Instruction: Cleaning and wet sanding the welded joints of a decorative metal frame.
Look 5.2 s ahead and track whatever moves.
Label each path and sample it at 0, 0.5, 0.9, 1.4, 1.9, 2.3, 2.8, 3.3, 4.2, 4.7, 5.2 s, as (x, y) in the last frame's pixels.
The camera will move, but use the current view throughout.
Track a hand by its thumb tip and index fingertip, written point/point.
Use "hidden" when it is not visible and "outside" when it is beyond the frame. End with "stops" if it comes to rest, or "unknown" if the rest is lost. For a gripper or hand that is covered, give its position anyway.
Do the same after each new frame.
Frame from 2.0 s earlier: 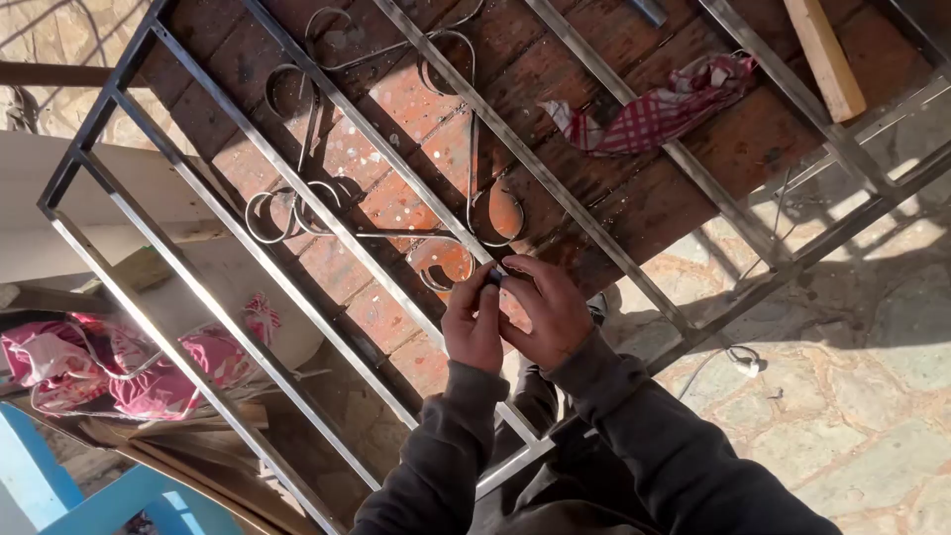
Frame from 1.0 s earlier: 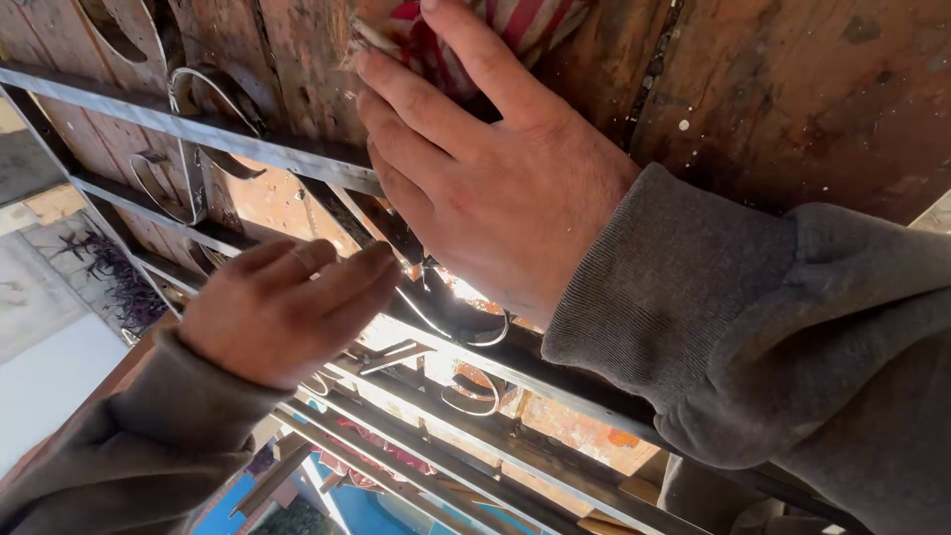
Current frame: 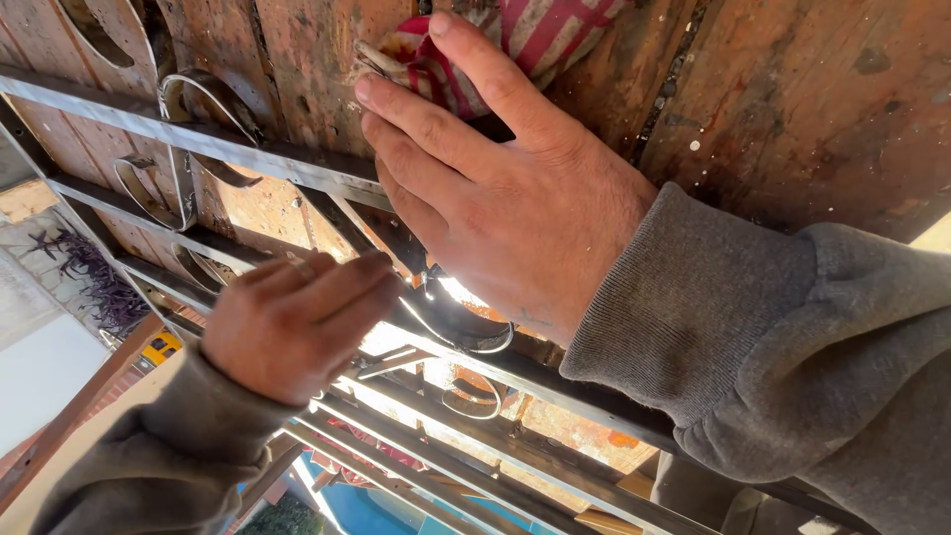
small dark piece of sandpaper: (395, 267) (375, 251) (427, 295) (450, 310) (440, 290) (372, 230) (342, 213) (359, 223) (351, 242) (386, 284) (318, 214)
left hand: (365, 316)/(393, 284) (350, 286)/(374, 263) (401, 330)/(425, 305) (430, 347)/(449, 323) (411, 335)/(433, 306) (349, 281)/(376, 238) (335, 254)/(357, 223) (341, 259)/(373, 231) (348, 274)/(367, 245) (378, 316)/(409, 285) (326, 241)/(343, 207)
right hand: (438, 220)/(400, 148) (450, 220)/(394, 148) (454, 223)/(406, 153) (460, 223)/(411, 150) (470, 235)/(431, 164) (460, 247)/(425, 173) (456, 253)/(424, 172) (461, 251)/(425, 167) (465, 253)/(425, 174) (457, 230)/(432, 155) (466, 231)/(426, 158)

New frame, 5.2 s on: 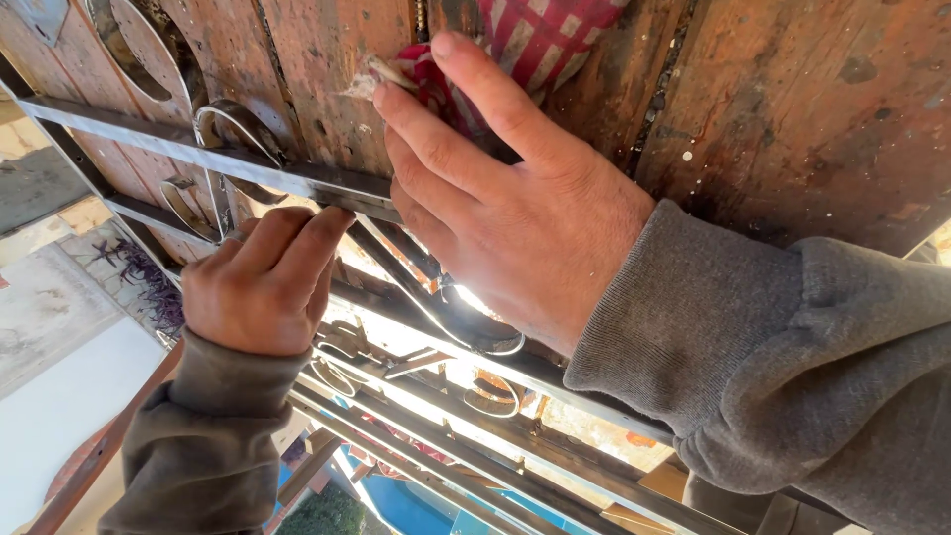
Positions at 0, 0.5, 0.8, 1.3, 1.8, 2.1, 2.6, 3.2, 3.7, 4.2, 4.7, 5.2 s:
small dark piece of sandpaper: (322, 213) (361, 254) (359, 242) (336, 218) (350, 221) (344, 218) (349, 222) (350, 226) (347, 217) (363, 232) (350, 239) (364, 246)
left hand: (332, 237)/(344, 205) (359, 284)/(387, 243) (351, 288)/(376, 236) (337, 248)/(349, 210) (355, 259)/(357, 209) (351, 258)/(351, 208) (357, 265)/(353, 215) (354, 265)/(363, 217) (354, 261)/(347, 222) (369, 272)/(368, 227) (353, 291)/(355, 236) (349, 297)/(371, 243)
right hand: (455, 222)/(413, 153) (463, 232)/(420, 157) (462, 234)/(425, 160) (469, 243)/(431, 173) (474, 248)/(437, 175) (475, 242)/(435, 174) (471, 244)/(442, 171) (471, 243)/(434, 178) (467, 244)/(430, 178) (471, 250)/(440, 185) (467, 259)/(432, 197) (468, 259)/(438, 194)

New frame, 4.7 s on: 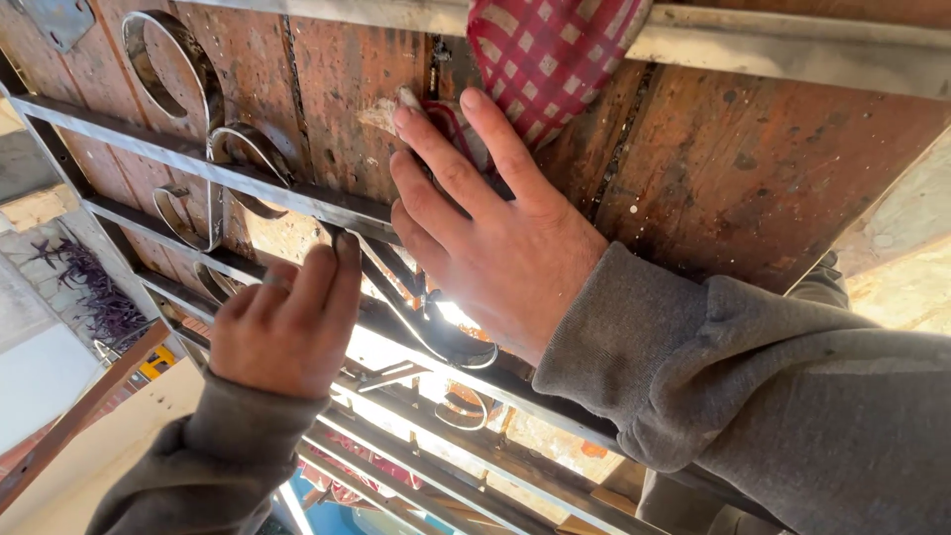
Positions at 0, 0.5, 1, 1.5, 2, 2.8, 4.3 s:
small dark piece of sandpaper: (334, 239) (347, 246) (353, 259) (355, 257) (342, 235) (411, 305) (354, 259)
left hand: (334, 287)/(340, 237) (331, 292)/(354, 244) (338, 296)/(362, 258) (341, 295)/(364, 257) (335, 290)/(357, 237) (382, 337)/(407, 317) (344, 285)/(364, 258)
right hand: (440, 261)/(412, 204) (442, 261)/(417, 202) (439, 265)/(414, 203) (445, 260)/(411, 201) (453, 257)/(422, 201) (455, 249)/(427, 191) (449, 265)/(422, 201)

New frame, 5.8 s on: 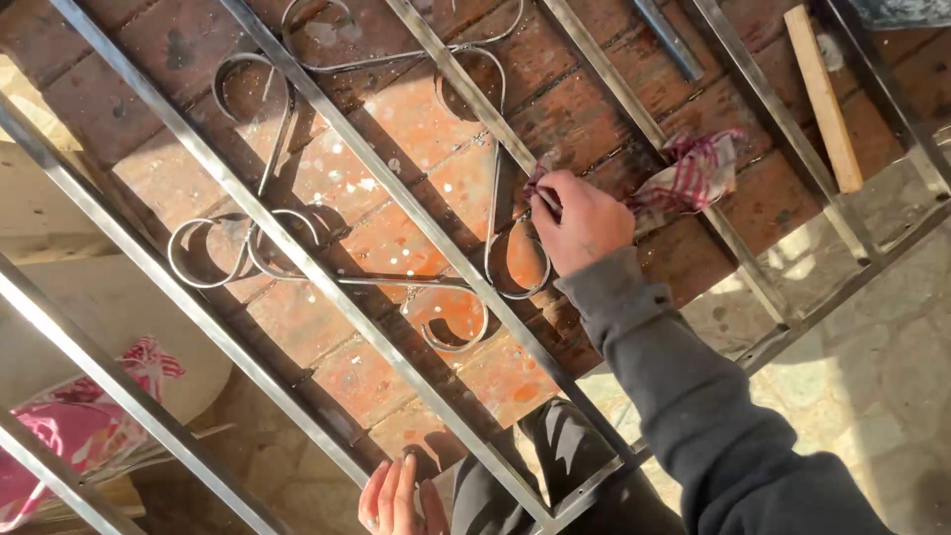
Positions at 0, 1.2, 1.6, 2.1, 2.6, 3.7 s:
small dark piece of sandpaper: hidden (412, 428) (447, 438) (417, 435) (407, 436) (435, 417)
red and white checkered rag: (669, 178) (543, 195) (622, 188) (664, 176) (660, 193) (726, 142)
left hand: (424, 480)/(407, 460) (449, 455)/(410, 430) (493, 467)/(447, 438) (485, 467)/(414, 452) (478, 473)/(407, 453) (469, 450)/(440, 423)
right hand: (534, 196)/(547, 184) (537, 268)/(513, 249) (648, 187)/(664, 125) (622, 208)/(622, 194) (641, 233)/(643, 233) (697, 161)/(709, 117)

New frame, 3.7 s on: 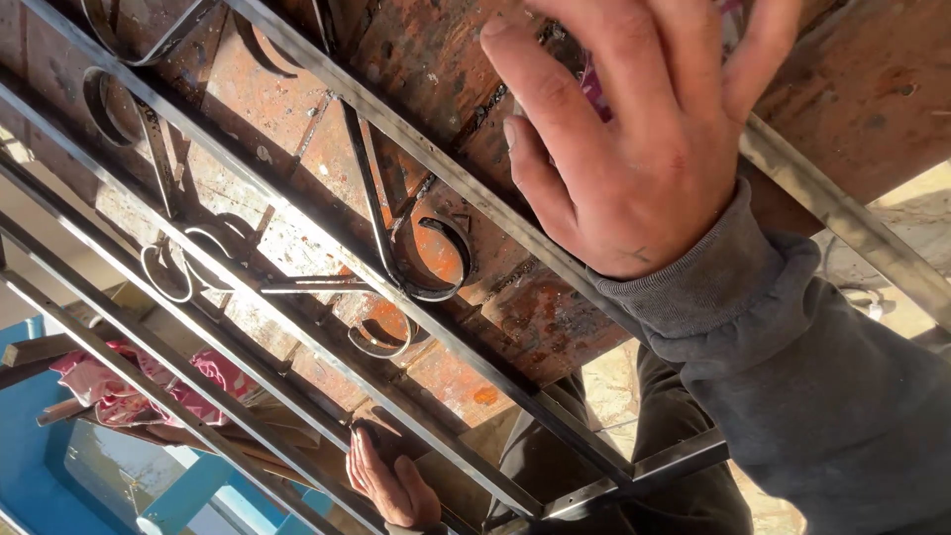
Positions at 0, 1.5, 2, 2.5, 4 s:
small dark piece of sandpaper: (358, 427) (508, 240) (432, 241) (422, 245) (389, 242)
red and white checkered rag: (597, 82) hidden (410, 188) stops
left hand: (397, 454)/(363, 433) (402, 351)/(372, 340) (484, 441)/(452, 430) (505, 450)/(475, 441) (459, 434)/(442, 418)
right hand: (567, 121)/(523, 44) (486, 253)/(470, 224) (446, 247)/(432, 248) (420, 251)/(417, 233) (396, 253)/(385, 231)

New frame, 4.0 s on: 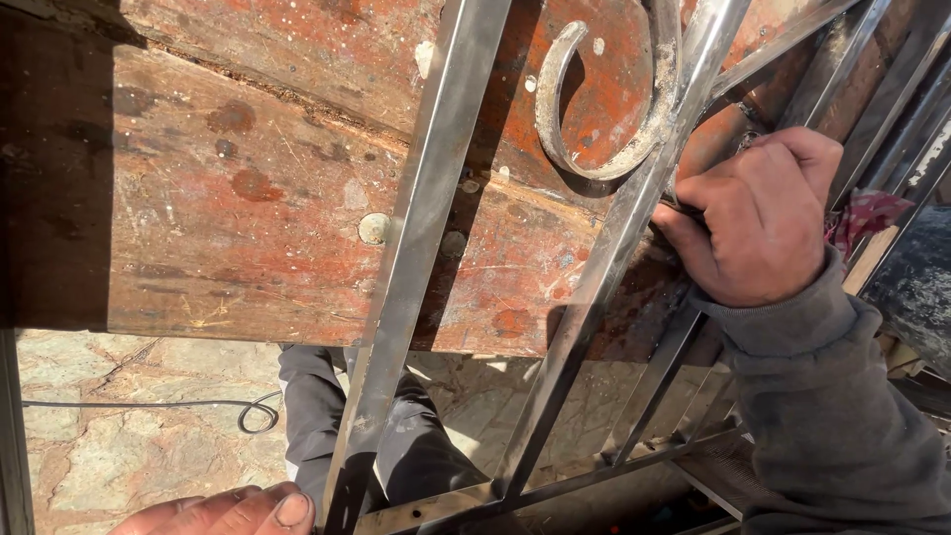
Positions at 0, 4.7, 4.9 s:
small dark piece of sandpaper: (676, 202) hidden (679, 329)
left hand: (143, 509)/(118, 463) (71, 498)/(66, 494) (63, 501)/(57, 499)
right hand: (649, 213)/(689, 191) (938, 360)/(950, 345) (700, 338)/(715, 335)

